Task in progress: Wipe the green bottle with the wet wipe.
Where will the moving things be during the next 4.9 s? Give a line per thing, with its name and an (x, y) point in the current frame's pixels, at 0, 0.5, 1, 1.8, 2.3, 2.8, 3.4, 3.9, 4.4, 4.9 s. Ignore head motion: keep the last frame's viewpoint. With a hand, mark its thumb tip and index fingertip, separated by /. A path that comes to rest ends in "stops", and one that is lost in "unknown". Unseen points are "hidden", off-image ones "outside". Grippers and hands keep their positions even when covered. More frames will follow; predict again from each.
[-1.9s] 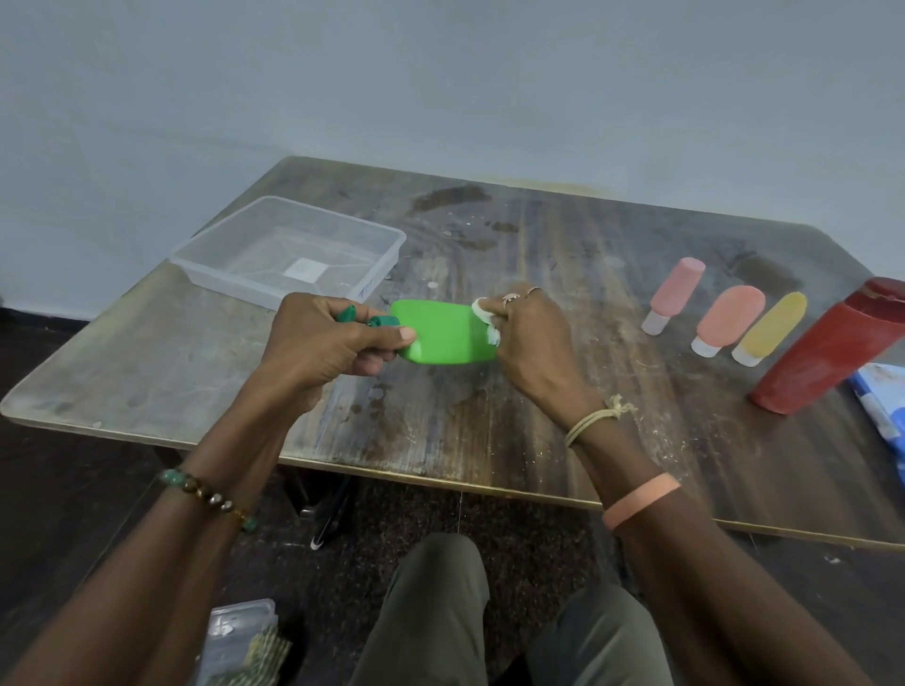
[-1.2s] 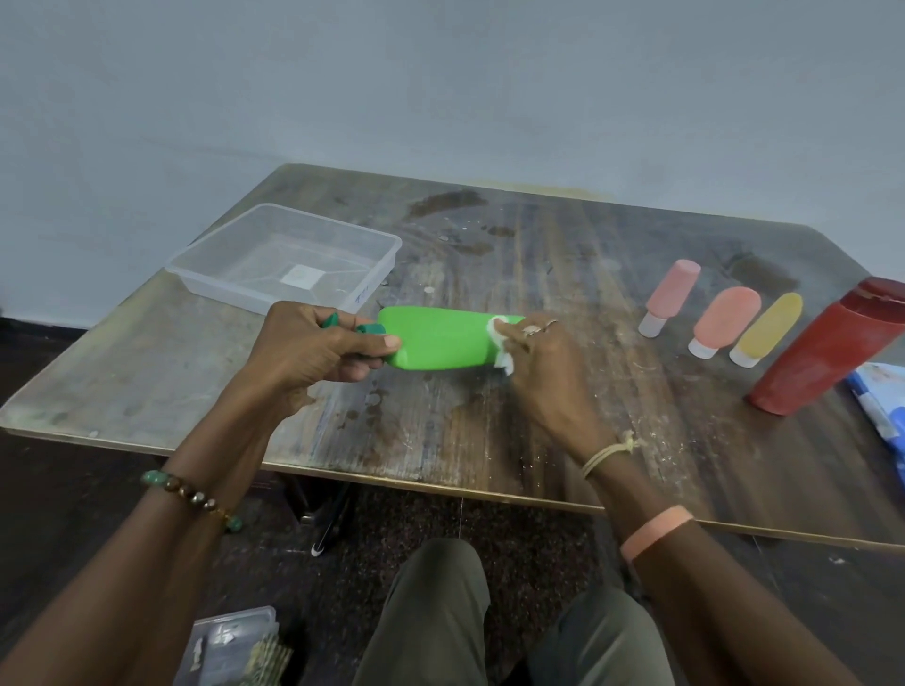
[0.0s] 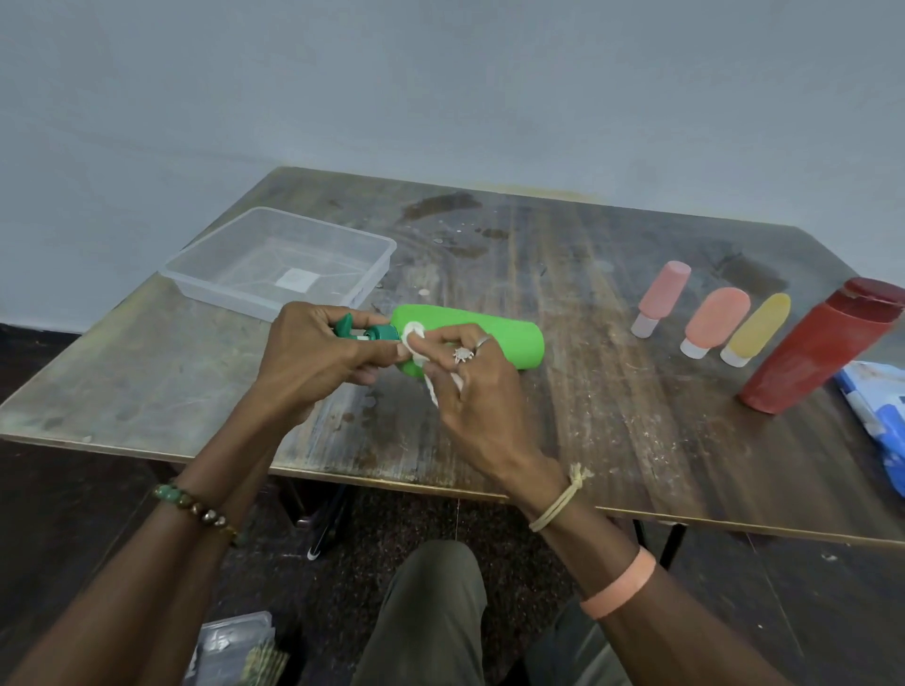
green pump bottle: (464, 324) (472, 325) (458, 343) (459, 333) (434, 345) (452, 323) (461, 308) (483, 299) (470, 297) (457, 316)
white wet wipe: (417, 345) (423, 333) (531, 314) (413, 370) (444, 331) (488, 310) (472, 298) (515, 256) (491, 268) (471, 274)
left hand: (408, 345)/(388, 327) (414, 352)/(397, 344) (408, 363)/(389, 338) (404, 356)/(389, 339) (408, 351)/(392, 347) (422, 318)/(405, 303) (451, 312)/(427, 285) (472, 247)/(448, 235) (469, 248)/(445, 251) (432, 264)/(422, 256)
right hand: (434, 358)/(417, 327) (439, 357)/(427, 339) (549, 315)/(530, 304) (429, 383)/(412, 358) (470, 348)/(454, 319) (509, 325)/(489, 302) (495, 307)/(472, 282) (528, 261)/(521, 223) (499, 277)/(493, 240) (497, 294)/(475, 259)

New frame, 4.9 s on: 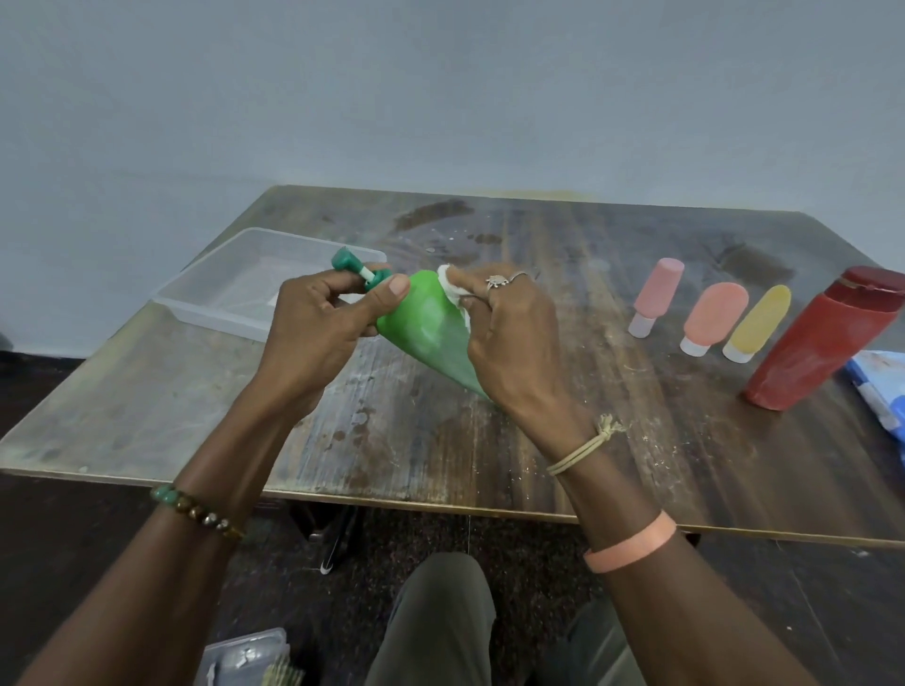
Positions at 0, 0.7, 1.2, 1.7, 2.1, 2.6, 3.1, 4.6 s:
green pump bottle: (436, 331) (429, 349) (453, 323) (450, 349) (440, 373) (484, 373) (473, 376) (560, 393)
white wet wipe: (451, 287) (426, 321) (420, 338) (477, 378) (458, 378) (456, 403) (483, 398) (641, 333)
left hand: (405, 281)/(398, 272) (400, 291)/(395, 288) (403, 304)/(406, 306) (390, 332)/(390, 341) (400, 362)/(380, 359) (435, 413)/(412, 403) (434, 409)/(423, 403) (499, 486)/(476, 418)
right hand: (478, 305)/(453, 271) (447, 349)/(435, 309) (449, 358)/(434, 321) (490, 378)/(480, 360) (469, 384)/(460, 360) (473, 416)/(459, 388) (492, 409)/(482, 379) (670, 343)/(665, 308)

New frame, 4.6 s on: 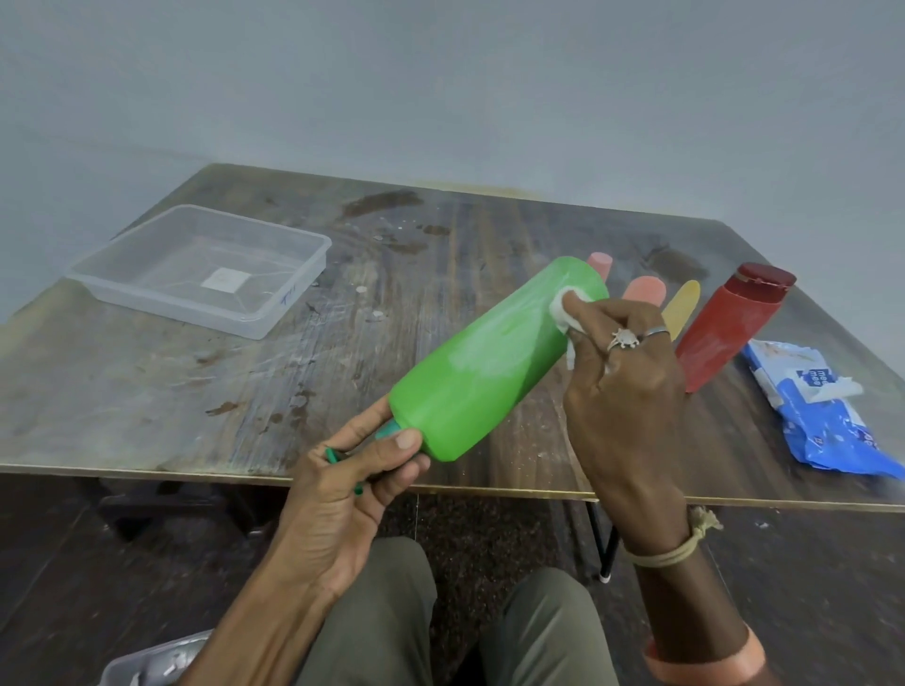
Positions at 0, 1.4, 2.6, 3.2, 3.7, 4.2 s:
green pump bottle: (488, 365) (504, 326) (515, 352) (504, 359) (499, 359) (495, 344)
white wet wipe: (564, 313) (544, 328) (592, 281) (597, 290) (588, 315) (516, 348)
left hand: (425, 448)/(411, 392) (439, 401)/(431, 362) (466, 418)/(436, 362) (452, 426)/(415, 371) (443, 416)/(411, 376) (426, 404)/(415, 371)
right hand: (589, 322)/(585, 289) (558, 337)/(552, 308) (620, 288)/(587, 270) (616, 301)/(595, 278) (603, 335)/(595, 299) (542, 370)/(530, 331)

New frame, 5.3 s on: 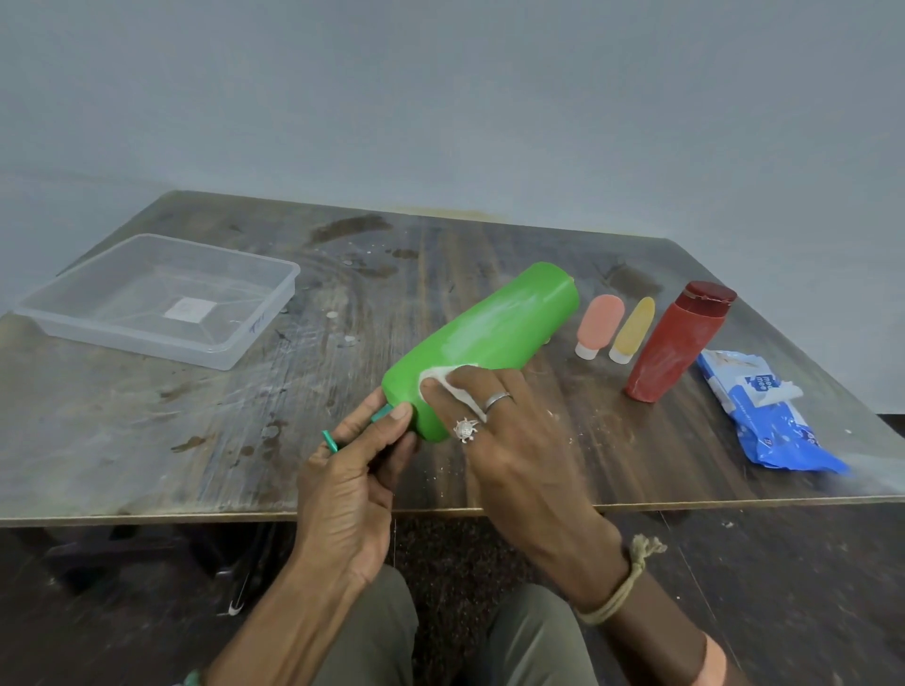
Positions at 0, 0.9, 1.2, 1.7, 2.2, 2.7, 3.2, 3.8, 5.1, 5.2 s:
green pump bottle: (481, 345) (461, 366) (468, 340) (456, 364) (454, 380) (454, 370) (458, 368) (473, 352) (442, 373) (444, 377)
white wet wipe: (444, 379) (511, 313) (434, 366) (541, 299) (530, 310) (492, 314) (509, 324) (394, 374) (567, 297) (551, 304)
left hand: (406, 418)/(398, 389) (424, 429)/(385, 388) (406, 423)/(378, 386) (396, 426)/(374, 387) (397, 432)/(372, 392) (380, 414)/(371, 387) (382, 421)/(377, 401) (386, 414)/(380, 386) (343, 418)/(342, 416) (337, 422)/(341, 417)
right hand: (463, 401)/(446, 373) (529, 339)/(507, 330) (468, 397)/(445, 357) (565, 330)/(552, 294) (557, 321)/(537, 310) (505, 369)/(493, 325) (529, 374)/(518, 326) (408, 412)/(397, 384) (578, 286)/(556, 257) (559, 294)/(526, 267)

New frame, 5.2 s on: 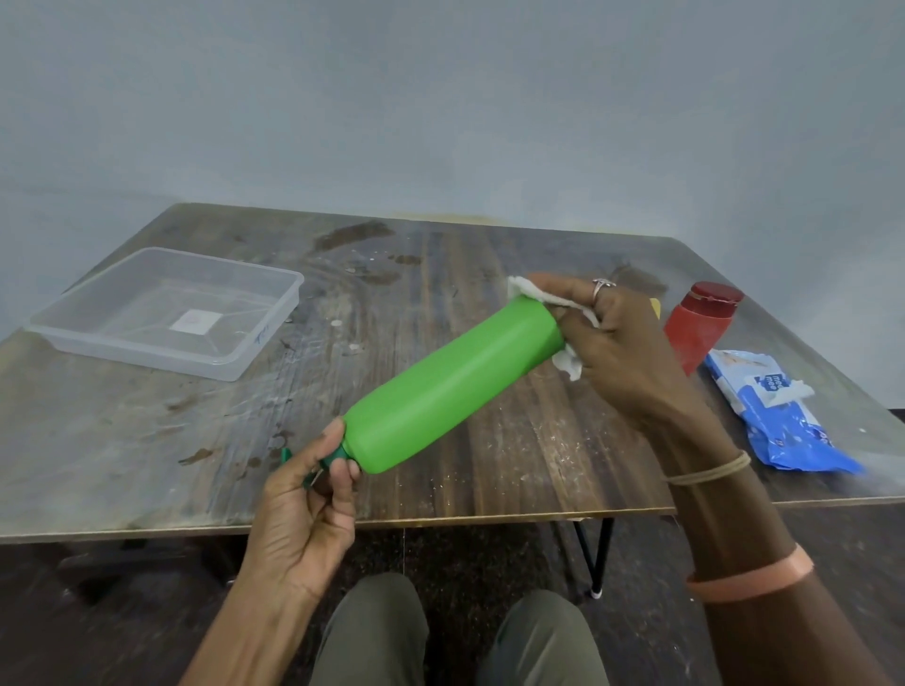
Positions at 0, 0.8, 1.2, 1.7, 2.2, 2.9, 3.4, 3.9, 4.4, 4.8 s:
green pump bottle: (448, 386) (453, 362) (427, 348) (428, 313) (431, 311) (444, 328) (443, 389) (403, 405) (412, 376) (440, 348)
white wet wipe: (554, 311) (531, 297) (397, 422) (444, 372) (424, 388) (404, 373) (518, 330) (415, 386) (446, 388) (461, 355)
left hand: (343, 433)/(346, 429) (385, 439)/(408, 441) (376, 419)/(394, 437) (359, 445)/(399, 426) (372, 421)/(404, 412) (391, 417)/(358, 382) (398, 458)/(391, 430) (412, 420)/(394, 381) (425, 375)/(386, 302) (435, 366)/(436, 300)
right hand: (563, 301)/(529, 275) (538, 302)/(539, 262) (438, 453)/(407, 423) (473, 365)/(455, 335) (446, 403)/(432, 373) (445, 382)/(417, 353) (550, 338)/(529, 345) (440, 385)/(413, 358) (444, 352)/(413, 319) (463, 323)/(452, 292)

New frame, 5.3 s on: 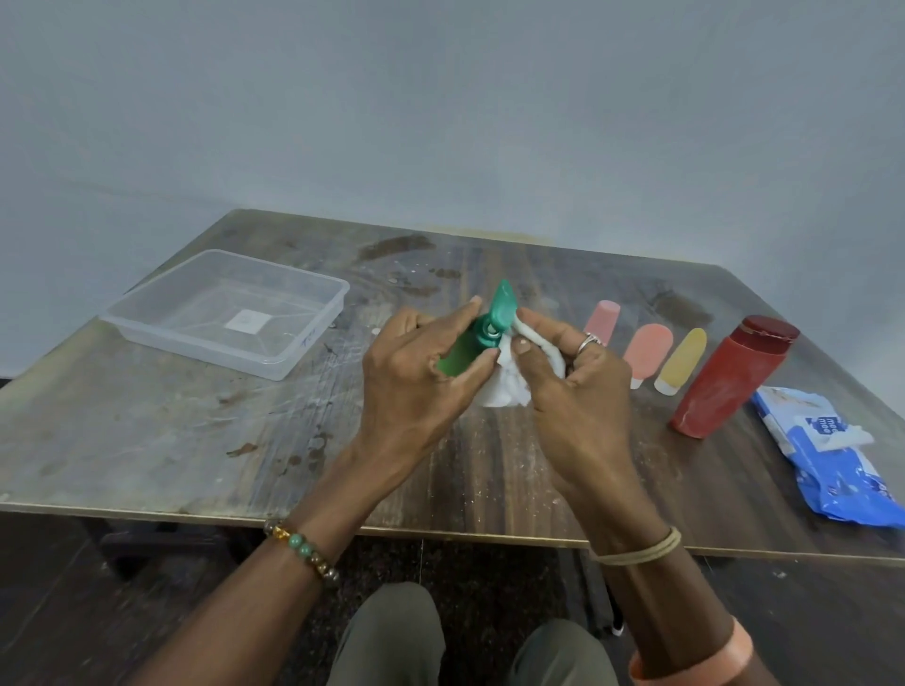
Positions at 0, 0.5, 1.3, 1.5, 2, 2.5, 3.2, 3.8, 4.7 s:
green pump bottle: (464, 354) (498, 329) (476, 395) (472, 385) (482, 391) (471, 371) (472, 357) (442, 390) (442, 380)
white wet wipe: (509, 373) (553, 266) (560, 222) (529, 274) (481, 293) (515, 319) (541, 427) (503, 337) (555, 349)
left hand: (489, 344)/(467, 292) (525, 321)/(504, 297) (526, 321)/(497, 282) (507, 314)/(481, 272) (500, 313)/(490, 270) (469, 292)/(451, 260) (360, 333)/(371, 334) (364, 372)/(377, 389) (367, 373)/(377, 387)
right hand: (521, 338)/(516, 311) (565, 253)/(553, 213) (579, 254)/(554, 215) (546, 293)/(524, 254) (523, 314)/(496, 286) (560, 333)/(539, 297) (568, 406)/(562, 372) (504, 406)/(512, 348) (541, 362)/(546, 315)

